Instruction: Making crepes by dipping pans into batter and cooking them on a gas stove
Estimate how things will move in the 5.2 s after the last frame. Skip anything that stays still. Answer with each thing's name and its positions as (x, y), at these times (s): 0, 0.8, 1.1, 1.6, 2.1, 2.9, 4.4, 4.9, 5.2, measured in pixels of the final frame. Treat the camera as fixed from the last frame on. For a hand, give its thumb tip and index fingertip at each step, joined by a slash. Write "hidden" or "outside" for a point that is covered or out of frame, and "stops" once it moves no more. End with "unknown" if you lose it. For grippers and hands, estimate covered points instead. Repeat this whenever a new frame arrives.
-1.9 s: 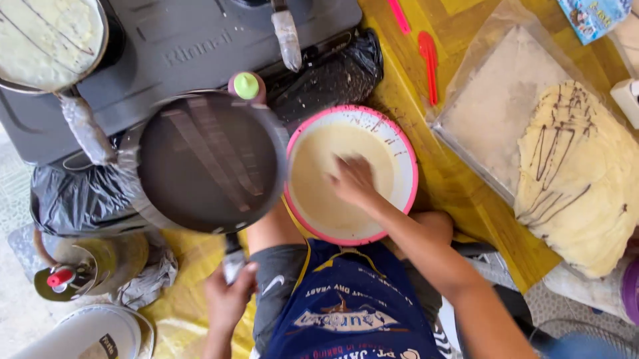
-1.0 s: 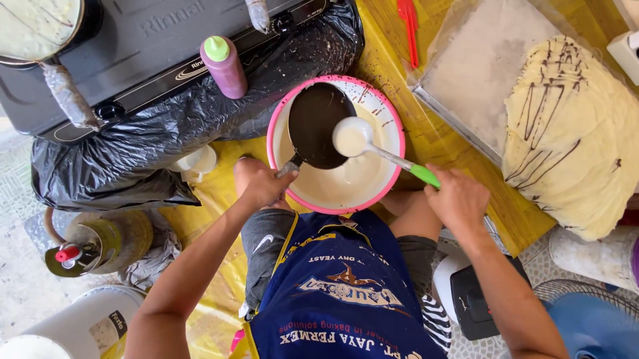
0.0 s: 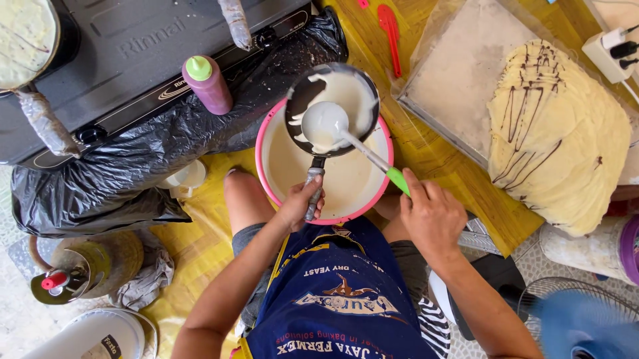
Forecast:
small black frying pan with wrapped handle: (332, 108) (356, 143) (317, 139) (309, 154) (295, 139) outside hidden outside outside
small black frying pan with wrapped handle: (20, 40) (20, 40) (20, 40) (20, 40) (20, 40) outside (519, 86) (114, 128) (138, 178)
ladle with green handle: (361, 149) (392, 136) (388, 172) (357, 197) (384, 202) stops
purple squeeze bottle with green cap: (207, 85) (207, 85) (207, 85) (207, 85) (207, 85) (207, 85) (207, 85) (207, 85) (212, 99)
left hand: (317, 176)/(320, 194) (318, 202)/(311, 216) (279, 191)/(258, 188) (260, 198)/(256, 200) (265, 201)/(263, 201) (54, 115)/(83, 130) (229, 204)/(233, 205) (236, 235)/(234, 224) (190, 271)/(192, 275)
right hand: (410, 188)/(404, 169) (420, 186)/(430, 168) (412, 200)/(414, 187) (380, 209)/(377, 203) (263, 177)/(256, 162) (257, 83)/(225, 77) (503, 176)/(533, 155) (257, 173)/(270, 189) (201, 116)/(219, 78)

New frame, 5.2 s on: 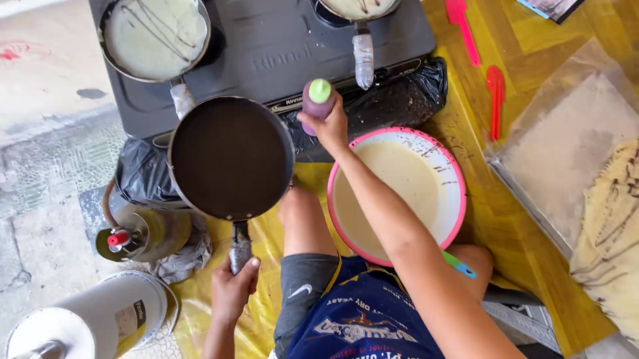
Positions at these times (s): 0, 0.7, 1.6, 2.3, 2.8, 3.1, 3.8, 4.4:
small black frying pan with wrapped handle: (231, 158) (442, 229) (130, 155) (348, 107) (333, 108) (309, 112) (343, 118) (379, 121)
purple squeeze bottle with green cap: (318, 106) (482, 279) (325, 99) hidden hidden hidden hidden (343, 103)
small yellow cigarette pack: hidden hidden hidden hidden hidden hidden (396, 296) (575, 293)
left hand: (254, 259)/(252, 262) (391, 274)/(379, 282) (213, 260)/(219, 257) (335, 235)/(337, 238) (313, 235)/(314, 238) (296, 230)/(300, 238) (322, 237)/(321, 243) (355, 237)/(354, 244)
right hand: (303, 119)/(331, 89) (469, 276)/(481, 253) (308, 119)/(335, 85) (378, 274)/(378, 270) (367, 261)/(365, 249) (370, 268)/(366, 259) (381, 290)/(381, 288) (539, 281)/(561, 283)

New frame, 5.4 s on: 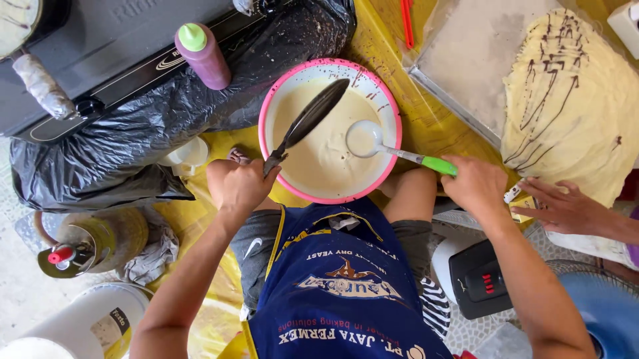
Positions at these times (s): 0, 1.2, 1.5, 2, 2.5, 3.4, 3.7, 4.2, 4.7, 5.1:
small black frying pan with wrapped handle: (316, 113) (339, 80) (360, 131) (374, 127) (379, 134) (333, 131) (311, 111) outside outside outside
small black frying pan with wrapped handle: (245, 6) (245, 6) (245, 6) (245, 6) (245, 6) (245, 6) (245, 6) outside (448, 41) (584, 114)
ladle with green handle: (399, 154) (383, 132) (399, 123) (422, 120) (415, 119) (371, 182) (371, 173) (394, 184) stops
left hand: (278, 172)/(259, 176) (322, 169)/(326, 183) (326, 166)/(319, 184) (329, 197)/(322, 206) (326, 198)/(320, 209) (284, 187)/(267, 186) (290, 185)/(282, 192) (287, 84)/(292, 100) outside outside
right hand: (445, 176)/(442, 161) (454, 187)/(441, 166) (439, 174)/(442, 149) (459, 183)/(466, 159) (445, 174)/(453, 153) (388, 200)/(377, 187) (379, 158)/(386, 154) outside (473, 145)/(447, 127) (505, 205)/(518, 196)

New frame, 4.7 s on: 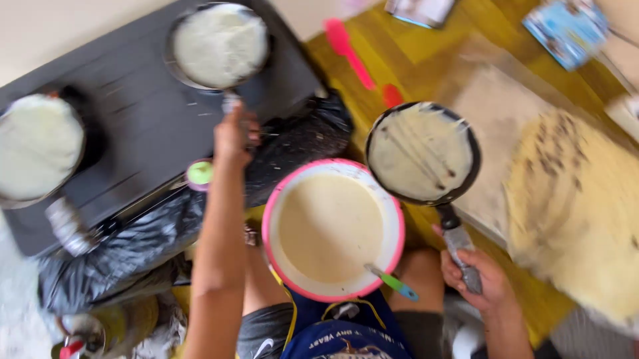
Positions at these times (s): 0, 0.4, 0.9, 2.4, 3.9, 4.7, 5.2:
small black frying pan with wrapped handle: (220, 46) (247, 128) stops
small black frying pan with wrapped handle: (422, 154) (573, 201) (547, 180) (351, 237) (260, 232) (318, 218) (304, 207)
ladle with green handle: (389, 280) (389, 280) (389, 280) (389, 280) (389, 280) (387, 243) (373, 215)
purple squeeze bottle with green cap: (200, 176) (200, 176) (200, 176) (406, 272) (231, 173) stops
left hand: (234, 102)/(249, 115) (187, 100)/(214, 104) (305, 230)/(317, 241) (333, 309)/(325, 319) (266, 327)/(263, 321) (293, 265)/(281, 276) (284, 257)/(288, 274)
right hand: (460, 251)/(434, 229) (511, 294)/(524, 284) (531, 272)/(567, 255) (394, 280)/(401, 240) (367, 256)/(375, 241) (438, 267)/(434, 245) (429, 248)/(421, 231)

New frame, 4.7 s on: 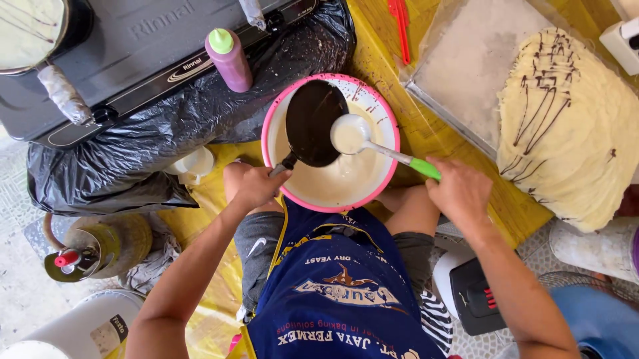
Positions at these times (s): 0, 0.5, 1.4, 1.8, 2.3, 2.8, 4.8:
small black frying pan with wrapped handle: (22, 25) (22, 25) (22, 25) (22, 25) (22, 25) (22, 25) (568, 127)
small black frying pan with wrapped handle: (318, 124) (306, 101) (364, 125) (364, 130) (347, 119) (331, 130) hidden
ladle with green handle: (384, 152) (378, 104) (392, 118) (408, 127) (383, 174) (371, 186) (401, 191)
left hand: (287, 174)/(274, 187) (281, 159)/(283, 178) (332, 157)/(323, 175) (323, 189)/(315, 201) (293, 171)/(274, 172) (275, 179)/(273, 182) unknown
right hand: (430, 180)/(428, 159) (426, 149)/(422, 128) (421, 163)/(427, 143) (433, 176)/(442, 156) (409, 192)/(402, 183) (388, 197)/(383, 191) (501, 216)/(528, 207)

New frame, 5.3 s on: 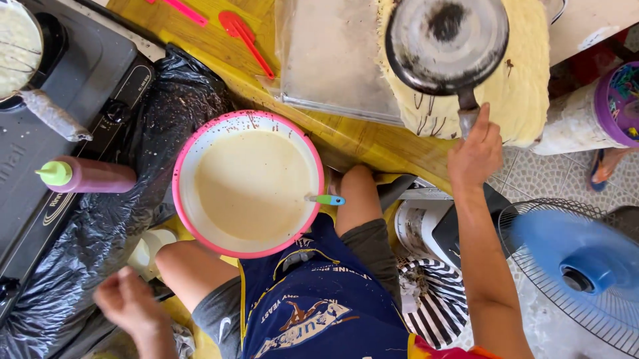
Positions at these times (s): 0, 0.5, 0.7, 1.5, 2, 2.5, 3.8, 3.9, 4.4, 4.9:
small black frying pan with wrapped handle: (446, 38) (70, 152) (59, 237) (260, 189) (269, 180) (78, 266) (435, 246) (456, 262) (436, 206) (189, 208)
purple squeeze bottle with green cap: (89, 176) (89, 176) (89, 176) (289, 190) (327, 213) (149, 166) (108, 171) stops
red spatula: (245, 41) (245, 41) (245, 41) (245, 41) (245, 41) (245, 41) (482, 273) (493, 291) (490, 291) (253, 65)
left hand: (126, 270)/(119, 276) (247, 241)/(223, 224) (182, 303)/(173, 293) (272, 263)/(270, 271) (281, 257)/(278, 265) (173, 330)/(174, 332) (380, 257)/(363, 267) (401, 265)/(382, 273) (379, 256)/(364, 263) (226, 300)/(224, 296)
right hand: (462, 140)/(483, 103) (231, 208)/(215, 226) (190, 199)/(199, 195) (295, 202)/(291, 162) (313, 216)/(325, 178) (148, 193)/(133, 153) (457, 296)/(459, 291) (466, 311)/(466, 306) (460, 294)/(462, 295) (278, 99)/(274, 79)

